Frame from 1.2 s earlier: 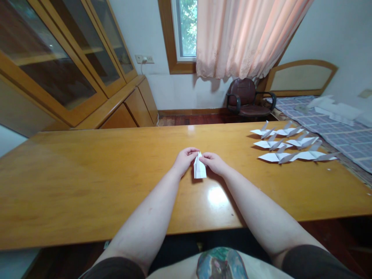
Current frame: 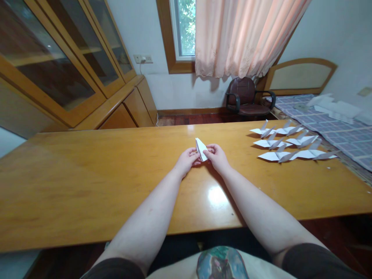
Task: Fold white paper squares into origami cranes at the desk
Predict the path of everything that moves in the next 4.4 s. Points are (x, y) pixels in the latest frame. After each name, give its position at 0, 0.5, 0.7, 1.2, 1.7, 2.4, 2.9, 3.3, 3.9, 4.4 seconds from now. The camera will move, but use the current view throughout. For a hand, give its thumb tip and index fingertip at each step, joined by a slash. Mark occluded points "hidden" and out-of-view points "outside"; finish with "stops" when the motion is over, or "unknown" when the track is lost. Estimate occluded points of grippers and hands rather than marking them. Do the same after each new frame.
partly folded white origami paper: (202, 150) (199, 150) (198, 150) (198, 146) (202, 149) (201, 148) (201, 151) (202, 158) stops
left hand: (202, 154)/(200, 151) (204, 157)/(202, 151) (204, 157)/(201, 150) (202, 153)/(200, 149) (201, 154)/(200, 153) (199, 150)/(196, 147) (197, 150)/(197, 147) (202, 157)/(199, 148) (201, 155)/(196, 143) (202, 156)/(201, 152)
right hand: (203, 150)/(206, 148) (204, 152)/(203, 149) (203, 154)/(201, 151) (203, 154)/(201, 150) (202, 154)/(202, 153) (205, 151)/(204, 146) (203, 153)/(202, 151) (200, 159)/(202, 145) (203, 154)/(206, 149) (204, 154)/(206, 147)

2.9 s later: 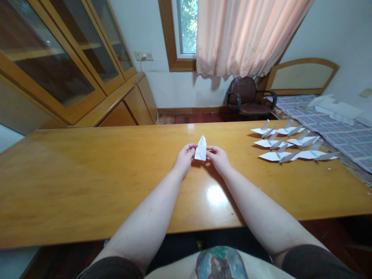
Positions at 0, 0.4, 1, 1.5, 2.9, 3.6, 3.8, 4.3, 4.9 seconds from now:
partly folded white origami paper: (201, 150) (202, 157) (201, 155) (203, 156) (204, 151) (203, 153) (201, 154) (202, 152) (209, 145)
left hand: (198, 148)/(197, 146) (202, 156)/(200, 147) (201, 154)/(196, 142) (202, 155)/(201, 151) (201, 151)/(200, 149) (203, 154)/(198, 153) (202, 153)/(195, 149) (198, 151)/(196, 148) (204, 157)/(200, 144)
right hand: (203, 152)/(202, 150) (200, 158)/(202, 144) (203, 153)/(206, 148) (204, 153)/(207, 146) (205, 149)/(205, 150) (204, 153)/(204, 152) (202, 153)/(202, 153) (201, 156)/(202, 150) (209, 148)/(213, 147)

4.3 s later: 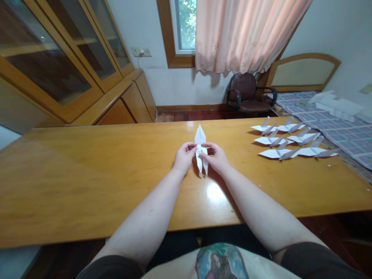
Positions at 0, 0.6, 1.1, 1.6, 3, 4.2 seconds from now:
partly folded white origami paper: (201, 150) (208, 143) (219, 138) (200, 148) (198, 150) (199, 152)
left hand: (198, 148)/(196, 146) (203, 155)/(199, 142) (204, 157)/(202, 155) (200, 150)/(196, 147) (200, 149)/(191, 147) (200, 151)/(192, 150)
right hand: (200, 154)/(201, 147) (208, 145)/(213, 145) (219, 139)/(222, 140) (203, 151)/(202, 146) (201, 154)/(201, 146) (204, 153)/(201, 149)

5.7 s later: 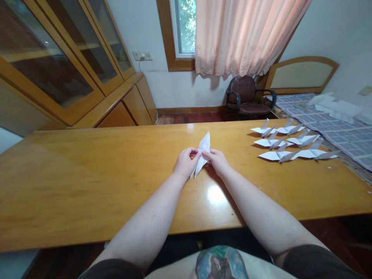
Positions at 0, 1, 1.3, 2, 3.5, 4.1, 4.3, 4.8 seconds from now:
partly folded white origami paper: (203, 153) (205, 151) (203, 154) (203, 156) (195, 151) (198, 154) (200, 155) (202, 156)
left hand: (201, 154)/(199, 154) (197, 156)/(201, 151) (194, 156)/(195, 147) (199, 151)/(200, 153) (197, 148)/(199, 148) (200, 151)/(199, 152) (201, 152)/(200, 152) (199, 153)/(195, 153)

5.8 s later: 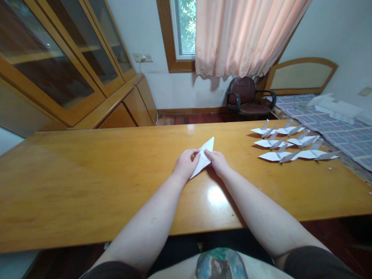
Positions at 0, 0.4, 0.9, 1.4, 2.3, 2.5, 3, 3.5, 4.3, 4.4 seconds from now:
partly folded white origami paper: (203, 157) (202, 157) (208, 153) (215, 147) (204, 151) (204, 153) (199, 154) (200, 155) stops
left hand: (200, 155)/(201, 152) (200, 154)/(196, 149) (203, 157)/(195, 155) (205, 158)/(202, 159) (199, 155)/(196, 145) (198, 154)/(197, 147) (196, 151)/(197, 148) (196, 154)/(195, 152) (190, 154)/(191, 153) (192, 155)/(193, 151)
right hand: (204, 151)/(200, 154) (200, 156)/(199, 156) (208, 147)/(207, 152) (218, 143)/(215, 145) (209, 146)/(203, 151) (210, 146)/(203, 150) (202, 154)/(204, 145) (204, 152)/(202, 154) (206, 151)/(205, 157) (204, 153)/(203, 157)

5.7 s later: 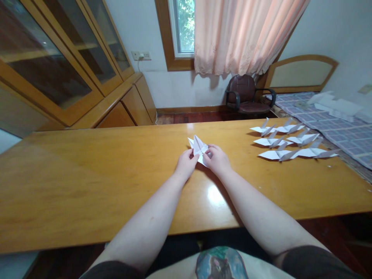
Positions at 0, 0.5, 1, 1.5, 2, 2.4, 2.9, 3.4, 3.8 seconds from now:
partly folded white origami paper: (199, 150) (198, 152) (203, 151) (207, 150) (205, 151) (208, 155) (199, 156) (198, 150) (205, 153)
left hand: (198, 156)/(200, 153) (192, 152)/(194, 154) (194, 149)/(197, 147) (197, 148)/(198, 148) (193, 147)/(189, 147) (198, 151)/(195, 147) (196, 151)/(193, 149) (197, 149)/(197, 146) (200, 157)/(201, 153)
right hand: (205, 154)/(204, 154) (208, 151)/(207, 151) (209, 149)/(209, 146) (211, 145)/(210, 147) (214, 145)/(214, 144) (209, 152)/(208, 148) (207, 150)/(199, 156) (202, 155)/(198, 154) (206, 156)/(202, 152)

